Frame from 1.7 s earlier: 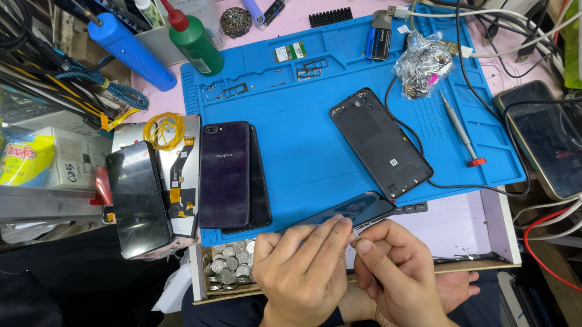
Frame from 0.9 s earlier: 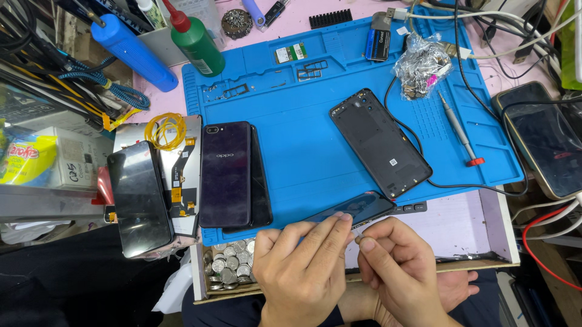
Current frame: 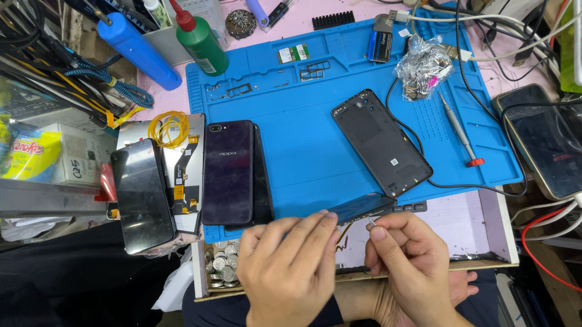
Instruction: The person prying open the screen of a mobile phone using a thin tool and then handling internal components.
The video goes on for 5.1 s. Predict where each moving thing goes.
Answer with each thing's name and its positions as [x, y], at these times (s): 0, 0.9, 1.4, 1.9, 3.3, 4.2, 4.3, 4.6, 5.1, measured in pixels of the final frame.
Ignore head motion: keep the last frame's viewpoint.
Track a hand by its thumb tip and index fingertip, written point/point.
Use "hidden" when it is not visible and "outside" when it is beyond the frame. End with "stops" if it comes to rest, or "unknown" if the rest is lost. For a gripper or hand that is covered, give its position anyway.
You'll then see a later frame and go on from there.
thin metal prying blade: [373, 223] [347, 236] stops
left hand: [333, 229]/[330, 214] [334, 236]/[330, 220] [342, 237]/[333, 221] stops
right hand: [381, 234]/[374, 227] [358, 244]/[350, 241] [362, 247]/[354, 246] [359, 246]/[352, 247] stops

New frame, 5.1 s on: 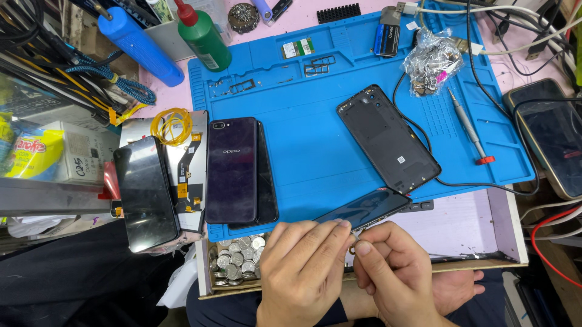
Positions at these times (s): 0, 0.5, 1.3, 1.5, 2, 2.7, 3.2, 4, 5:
right hand: [364, 247]/[359, 245] [365, 246]/[360, 244] [367, 248]/[363, 247] [367, 248]/[363, 247] [372, 250]/[369, 236] [369, 250]/[364, 245] [364, 251]/[359, 236] stops

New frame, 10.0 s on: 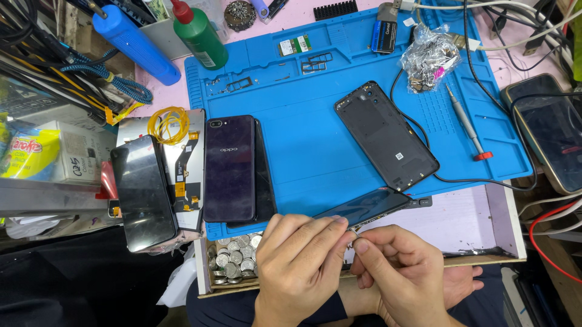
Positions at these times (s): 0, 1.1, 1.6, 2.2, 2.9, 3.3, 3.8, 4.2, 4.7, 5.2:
right hand: [362, 246]/[357, 241] [369, 245]/[364, 239] [368, 243]/[361, 239] [369, 241]/[362, 234] [369, 241]/[363, 236] [369, 239]/[364, 233] [370, 238]/[363, 233] [369, 238]/[363, 233] [375, 243]/[370, 238] [374, 239]/[365, 234]

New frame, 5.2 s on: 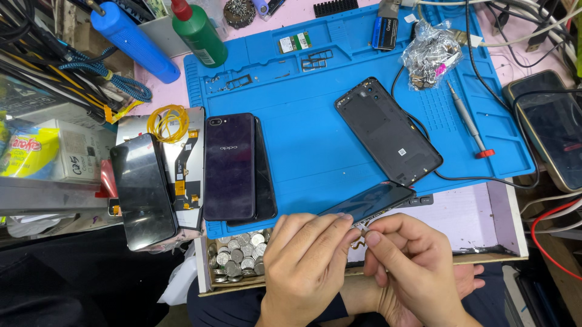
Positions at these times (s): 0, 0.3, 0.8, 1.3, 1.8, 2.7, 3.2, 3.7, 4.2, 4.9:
thin metal prying blade: [362, 230] [367, 231] [361, 231] [357, 231] [356, 229] [391, 227] [381, 213] [384, 214] [382, 216] [385, 219]
left hand: [353, 230]/[347, 216] [351, 230]/[348, 218] [351, 230]/[348, 218] [351, 231]/[348, 217] [352, 230]/[345, 217] [353, 229]/[346, 217] [347, 230]/[358, 201] [339, 235]/[350, 205] stops
right hand: [376, 238]/[367, 233] [379, 237]/[372, 233] [372, 239]/[368, 239] [368, 239]/[362, 235] [364, 245]/[362, 226] [400, 235]/[396, 218] [390, 224]/[385, 215] [389, 225]/[396, 217] [385, 221]/[393, 215] [389, 224]/[396, 217]

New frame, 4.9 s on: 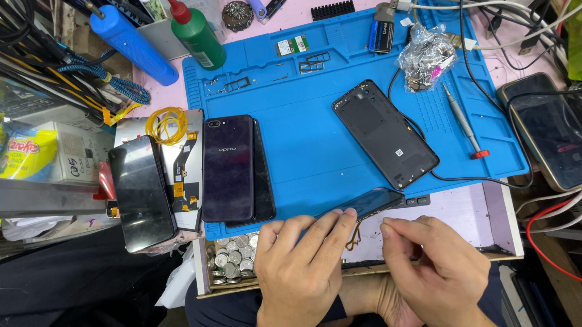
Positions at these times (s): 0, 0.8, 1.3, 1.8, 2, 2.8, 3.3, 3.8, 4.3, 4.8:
thin metal prying blade: [382, 219] hidden hidden hidden hidden [474, 137] [442, 119] [447, 123] [443, 127] hidden
left hand: [337, 236]/[348, 207] [332, 229]/[343, 202] [332, 229]/[342, 205] [336, 234]/[340, 211] [338, 234]/[333, 213] [342, 233]/[333, 213] [341, 237]/[334, 208] [332, 230]/[329, 209] [326, 244]/[333, 214] [321, 238]/[334, 206]
right hand: [385, 224]/[392, 217] [404, 238]/[393, 228] unknown

